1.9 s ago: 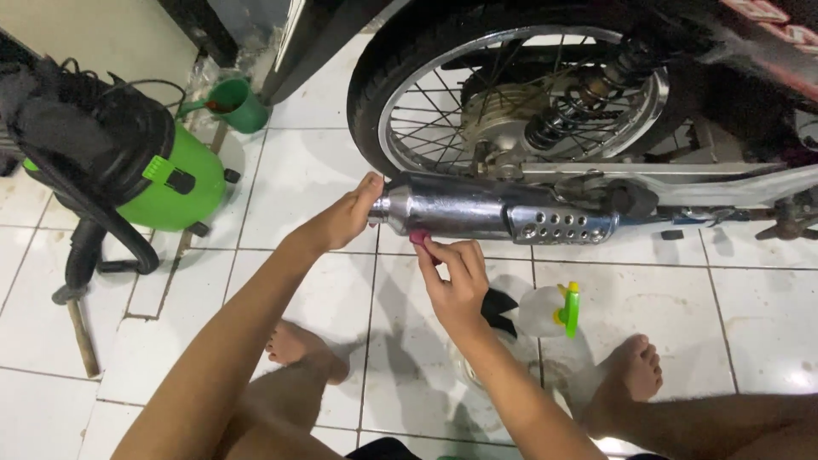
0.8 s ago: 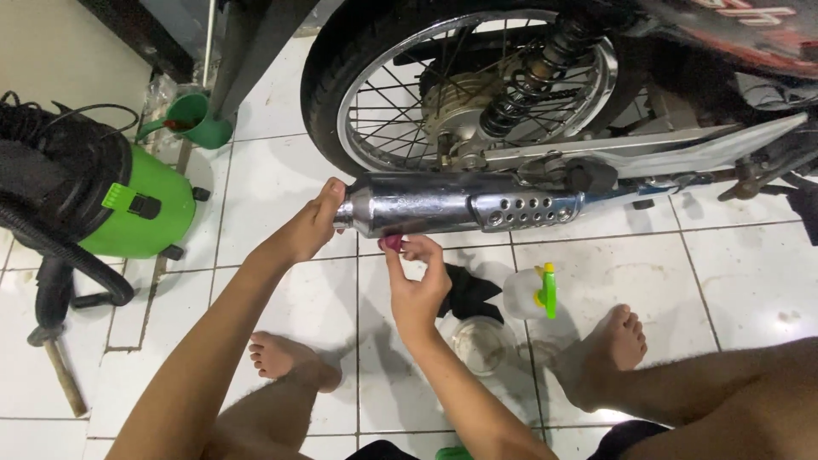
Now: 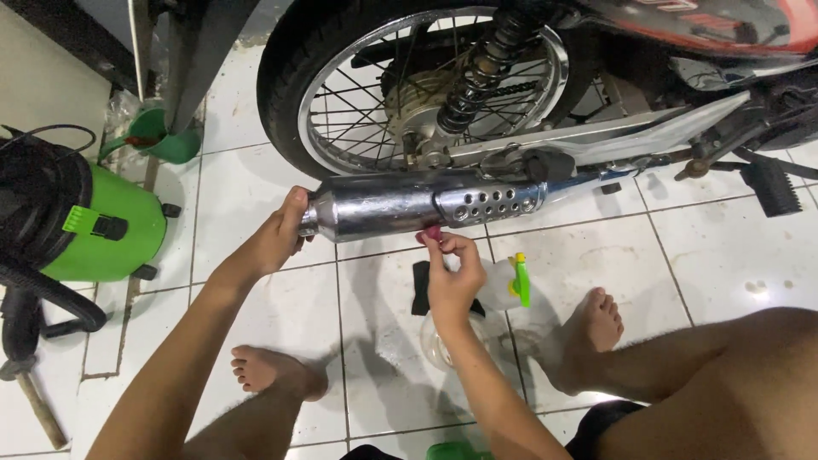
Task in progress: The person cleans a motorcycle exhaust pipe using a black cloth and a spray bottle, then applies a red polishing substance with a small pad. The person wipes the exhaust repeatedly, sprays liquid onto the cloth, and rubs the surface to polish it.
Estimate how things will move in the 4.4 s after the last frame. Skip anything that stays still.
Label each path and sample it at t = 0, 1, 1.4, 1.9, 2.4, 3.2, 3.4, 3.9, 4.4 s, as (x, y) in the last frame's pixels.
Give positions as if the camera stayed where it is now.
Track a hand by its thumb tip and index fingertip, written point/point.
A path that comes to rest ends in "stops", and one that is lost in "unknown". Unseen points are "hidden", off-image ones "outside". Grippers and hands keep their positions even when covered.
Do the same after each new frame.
small red polishing pad: (431, 234) (467, 231) (473, 218) (507, 196) (535, 196) (529, 203) (495, 197) (477, 191) (383, 197)
right hand: (429, 237)/(446, 255) (464, 231)/(488, 239) (469, 219)/(489, 221) (505, 197)/(515, 197) (533, 194)/(540, 193) (528, 204)/(535, 205) (497, 204)/(496, 202) (476, 192)/(482, 190) (384, 201)/(391, 200)

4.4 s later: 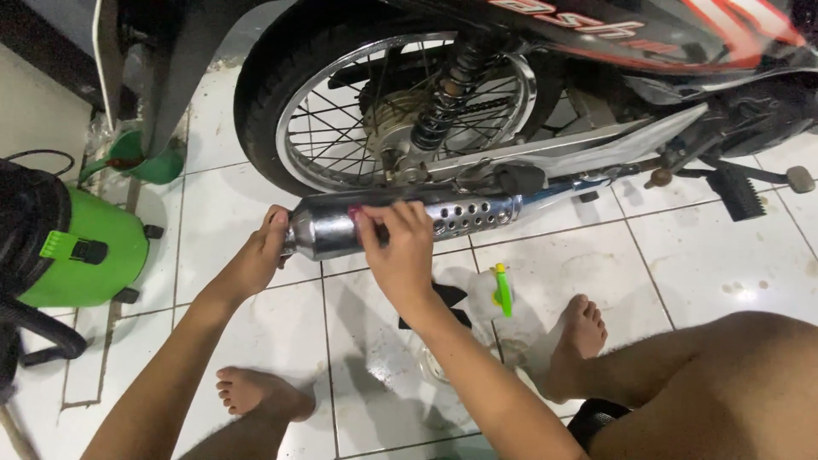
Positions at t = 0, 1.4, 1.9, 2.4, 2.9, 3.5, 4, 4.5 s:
small red polishing pad: (357, 213) (342, 205) (306, 218) (308, 237) (361, 237) (327, 269) (327, 271) (357, 263)
left hand: (278, 210)/(296, 232) (272, 210)/(295, 224) (260, 198)/(297, 220) (258, 196)/(280, 205) (264, 205)/(277, 211) (266, 206)/(276, 210) (272, 207)/(278, 212) (273, 201)/(279, 211)
right hand: (357, 217)/(364, 215) (329, 199)/(332, 188) (297, 218)/(291, 210) (308, 239)/(302, 229) (357, 241)/(362, 231) (321, 267)/(337, 261) (327, 267)/(339, 270) (365, 263)/(371, 265)

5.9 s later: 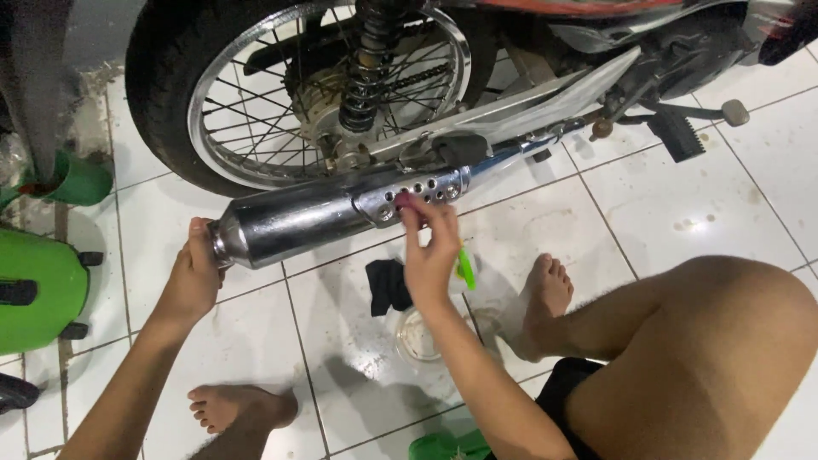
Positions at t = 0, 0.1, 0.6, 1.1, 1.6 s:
small red polishing pad: (408, 203) (408, 204) (441, 194) (423, 200) (406, 236)
right hand: (405, 209)/(409, 199) (401, 208)/(409, 198) (433, 194)/(442, 185) (413, 197)/(422, 196) (402, 239)/(400, 221)

